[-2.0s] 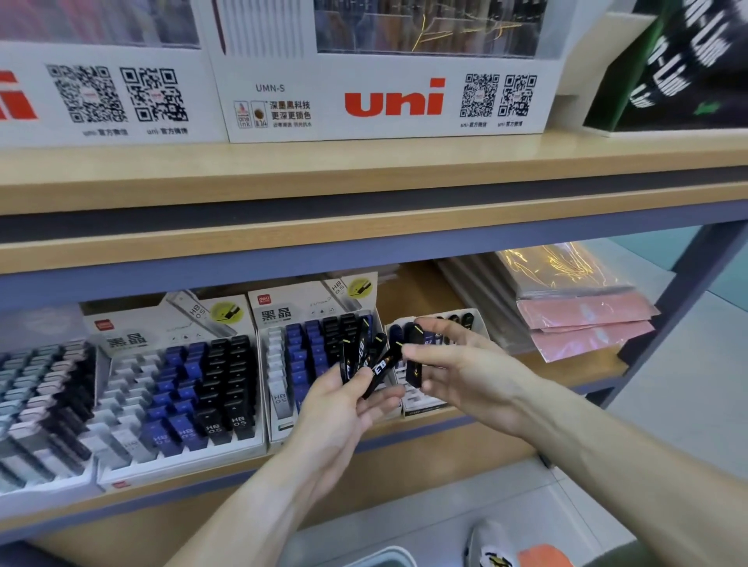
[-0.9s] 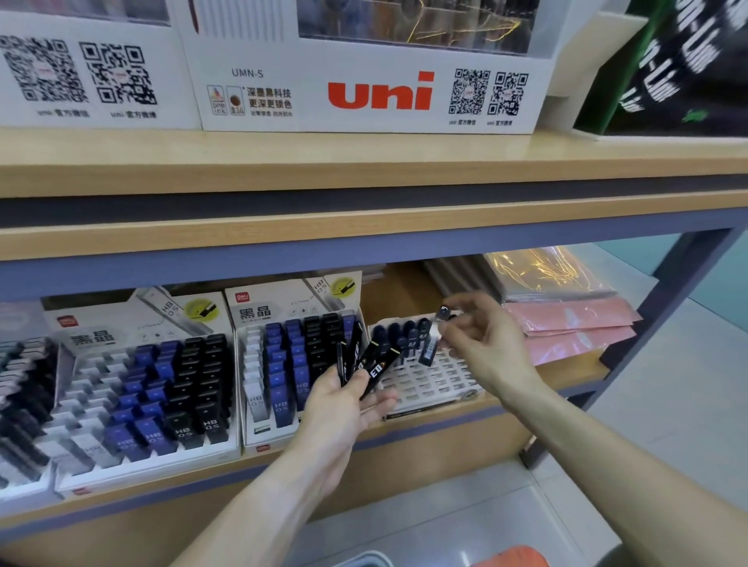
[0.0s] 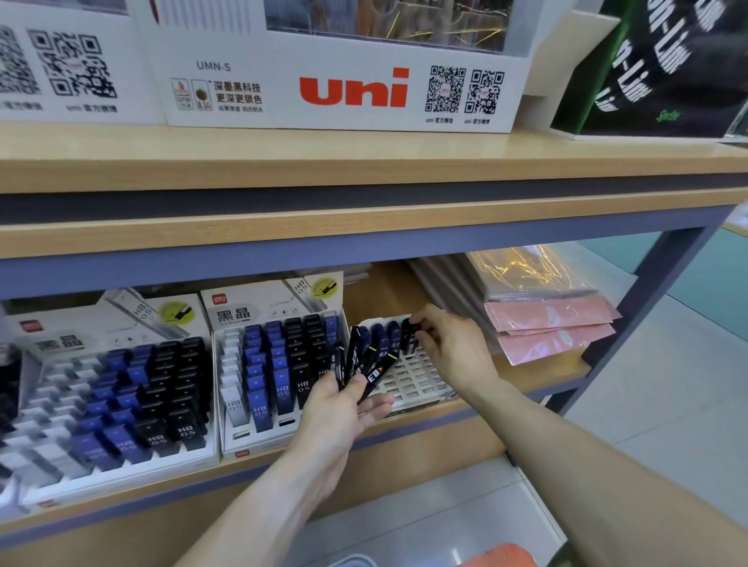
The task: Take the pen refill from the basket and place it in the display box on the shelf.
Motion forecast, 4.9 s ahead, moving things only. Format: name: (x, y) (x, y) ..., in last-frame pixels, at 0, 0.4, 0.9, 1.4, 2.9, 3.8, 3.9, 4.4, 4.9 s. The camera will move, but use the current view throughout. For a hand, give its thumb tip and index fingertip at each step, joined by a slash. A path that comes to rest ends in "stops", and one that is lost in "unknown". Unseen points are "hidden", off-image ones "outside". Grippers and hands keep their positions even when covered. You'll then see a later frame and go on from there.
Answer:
black refill case: (378, 372) (374, 372) (376, 368) (381, 358) (421, 334) stops
left hand: (363, 376)/(343, 359) (359, 375)/(351, 364) (368, 374)/(379, 364) (360, 369)/(373, 364) (367, 381)/(375, 389) (368, 380)/(374, 386) (367, 382)/(375, 386) (365, 383)/(374, 389) (368, 385)/(376, 394)
right hand: (422, 334)/(412, 322) (419, 331)/(416, 325) (392, 360)/(391, 339) (396, 344)/(403, 332) (424, 327)/(431, 322) (434, 324)/(444, 317) (433, 323)/(445, 316) (421, 332)/(425, 326) (451, 342)/(433, 323)

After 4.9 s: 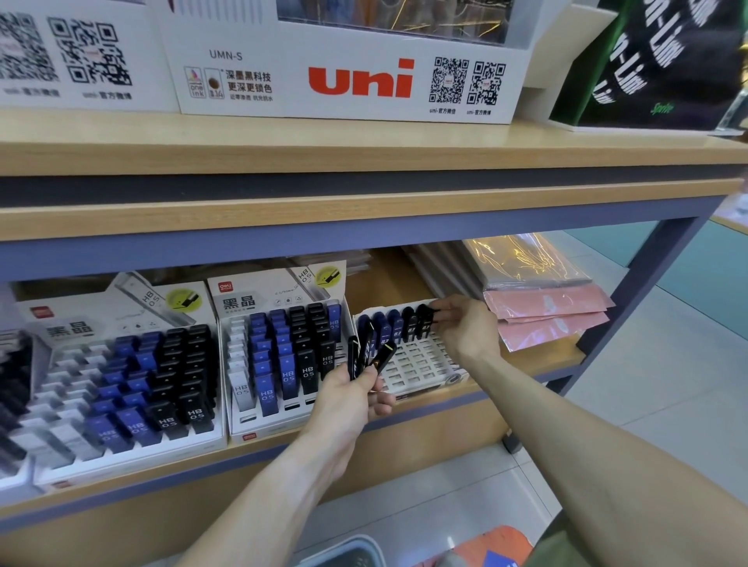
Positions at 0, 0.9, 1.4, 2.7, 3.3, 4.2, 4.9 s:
black refill case: hidden (410, 326) (401, 341) (440, 321) (434, 320) hidden hidden
left hand: (371, 370)/(380, 378) (379, 374)/(395, 382) (401, 339)/(399, 359) (389, 370)/(395, 373) (388, 371)/(397, 373) (388, 374)/(403, 369) (388, 373)/(397, 365)
right hand: (451, 329)/(434, 311) (421, 312)/(417, 302) (410, 329)/(411, 309) (444, 313)/(447, 307) (439, 315)/(441, 308) (400, 340)/(403, 329) (398, 339)/(411, 330)

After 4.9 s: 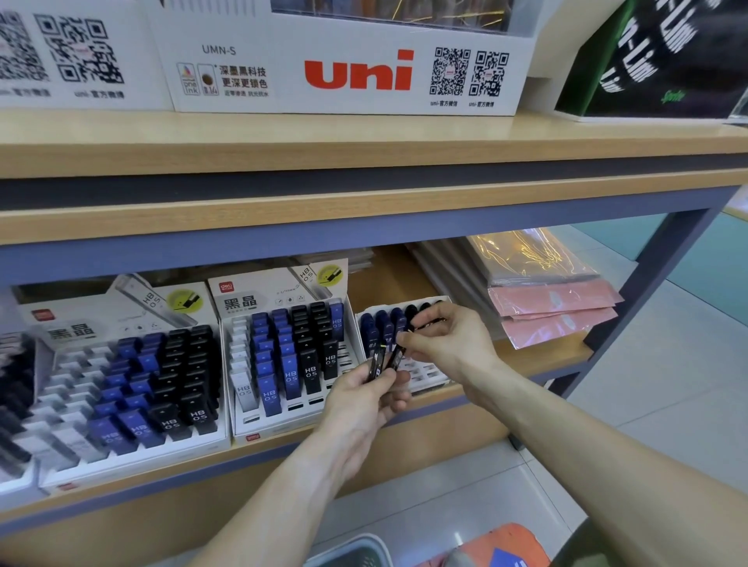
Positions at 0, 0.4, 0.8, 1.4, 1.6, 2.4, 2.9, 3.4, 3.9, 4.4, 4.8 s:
black refill case: (396, 353) (397, 352) (403, 349) (424, 327) (421, 324) (420, 325) (419, 328) hidden hidden hidden hidden
black refill case: (376, 364) (376, 361) (375, 363) (373, 371) (375, 378) (377, 381) (386, 367) (392, 360) (441, 324) (438, 324) (435, 322)
left hand: (392, 373)/(400, 364) (391, 374)/(401, 366) (390, 368)/(397, 357) (380, 370)/(398, 369) (374, 373)/(397, 375) (385, 376)/(398, 368) (397, 374)/(382, 359) (395, 375)/(387, 361) (391, 374)/(398, 349) (381, 443)/(408, 400) (378, 448)/(405, 403)
right hand: (401, 337)/(414, 328) (410, 339)/(412, 325) (402, 329)/(421, 320) (429, 318)/(444, 312) (421, 322)/(433, 315) (438, 334)/(423, 315) (435, 331)/(423, 311) (394, 347)/(401, 332) (445, 310)/(460, 303) (444, 312)/(454, 309) (436, 320)/(444, 314)

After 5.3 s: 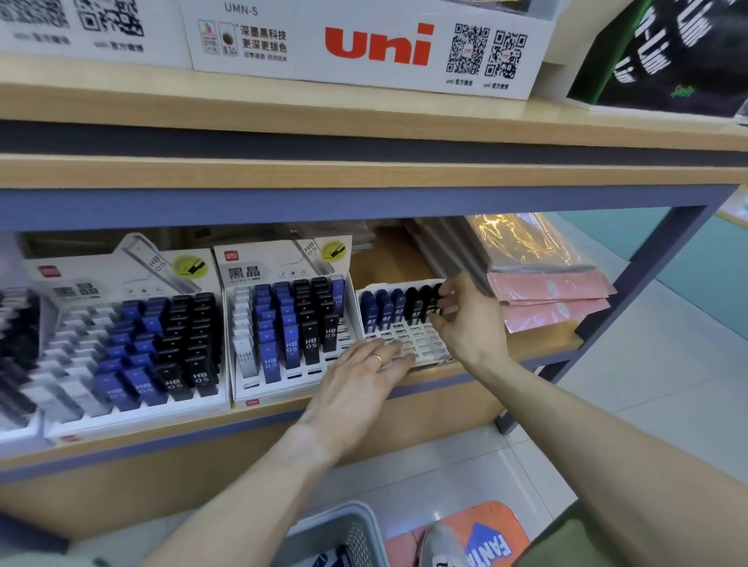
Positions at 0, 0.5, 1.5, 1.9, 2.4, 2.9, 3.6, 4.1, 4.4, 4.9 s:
bunch of blue and black refill cases: hidden outside outside outside outside outside outside (265, 472) (243, 380) (256, 377)
left hand: (368, 376)/(413, 343) (287, 556)/(305, 520) outside outside outside outside (298, 551)/outside (289, 385)/(308, 381) (274, 315)/(284, 317) (303, 343)/(304, 343)
right hand: (434, 315)/(442, 296) outside/(340, 542) outside outside outside outside outside (265, 427)/(279, 378) (237, 480)/(244, 285) (253, 437)/(243, 324)

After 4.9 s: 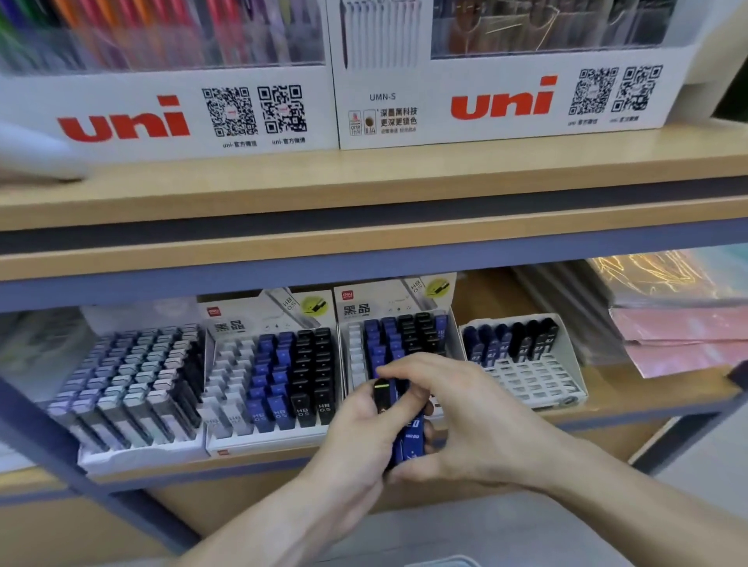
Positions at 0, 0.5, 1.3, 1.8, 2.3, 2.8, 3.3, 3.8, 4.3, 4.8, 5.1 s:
bunch of blue and black refill cases: (401, 423) (407, 413) (396, 395) (404, 402) (449, 396) (468, 396) (468, 399) (470, 396) (464, 403) (455, 400) (465, 397)
blue refill case: hidden (420, 416) (443, 388) (470, 365) (519, 340) (514, 346) (506, 347) (507, 344) hidden hidden hidden
black refill case: hidden hidden hidden hidden hidden (478, 395) (481, 399) (485, 394) (484, 399) (492, 379) (557, 338)
left hand: (428, 386)/(424, 384) (431, 391)/(445, 397) (420, 372)/(425, 378) (426, 378)/(433, 386) (469, 374)/(471, 380) (488, 395)/(495, 389) (487, 403)/(497, 391) (491, 394)/(498, 390) (490, 399)/(497, 392) (480, 397)/(486, 390) (484, 394)/(499, 390)
right hand: (390, 477)/(372, 365) (398, 463)/(379, 350) (459, 391)/(436, 368) (478, 382)/(464, 333) (521, 354)/(514, 307) (523, 343)/(517, 329) (514, 346)/(506, 333) (518, 336)/(511, 325) (469, 386)/(482, 366) (505, 361)/(498, 341) (576, 330)/(569, 318)

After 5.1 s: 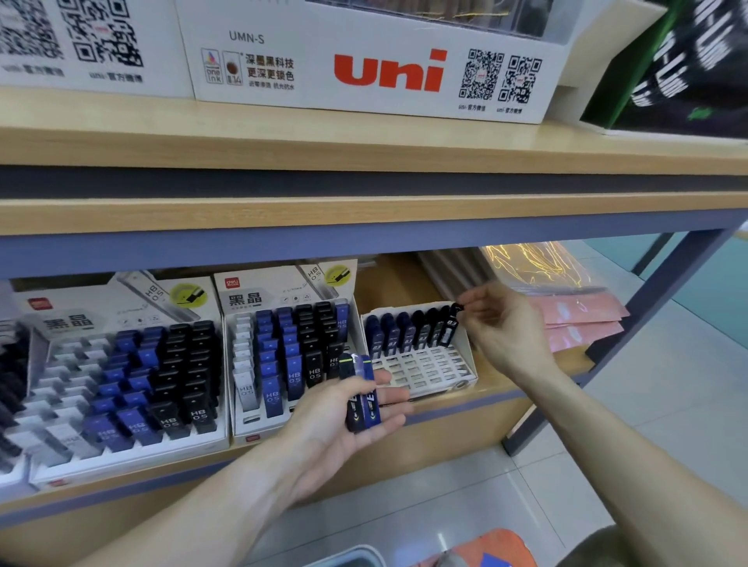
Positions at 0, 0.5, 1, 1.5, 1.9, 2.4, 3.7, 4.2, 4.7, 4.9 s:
bunch of blue and black refill cases: (359, 390) (373, 388) (371, 389) (364, 397) (356, 398) (349, 399) (347, 400) hidden hidden hidden
blue refill case: hidden hidden (384, 388) (379, 390) (383, 381) (385, 365) (381, 340) hidden hidden hidden
blue refill case: hidden hidden (369, 381) (366, 386) (363, 388) (355, 390) (355, 392) (362, 398) (411, 344) (408, 339)
black refill case: hidden hidden hidden (353, 400) (351, 402) (344, 403) (339, 407) (345, 409) (350, 407) (354, 405)
left hand: (377, 386)/(394, 380) (388, 378)/(398, 376) (387, 383)/(398, 378) (382, 390)/(395, 385) (375, 391)/(385, 392) (366, 390)/(372, 391) (362, 394)/(379, 383) (370, 405)/(384, 395) (374, 391)/(391, 391) (369, 387)/(396, 395)
right hand: (467, 317)/(461, 306) (467, 330)/(453, 322) (474, 330)/(455, 312) (386, 368)/(383, 351) (385, 355)/(399, 347) (394, 346)/(405, 337) (401, 349)/(380, 328) (352, 364)/(370, 351) (415, 330)/(432, 320) (416, 328)/(434, 322)

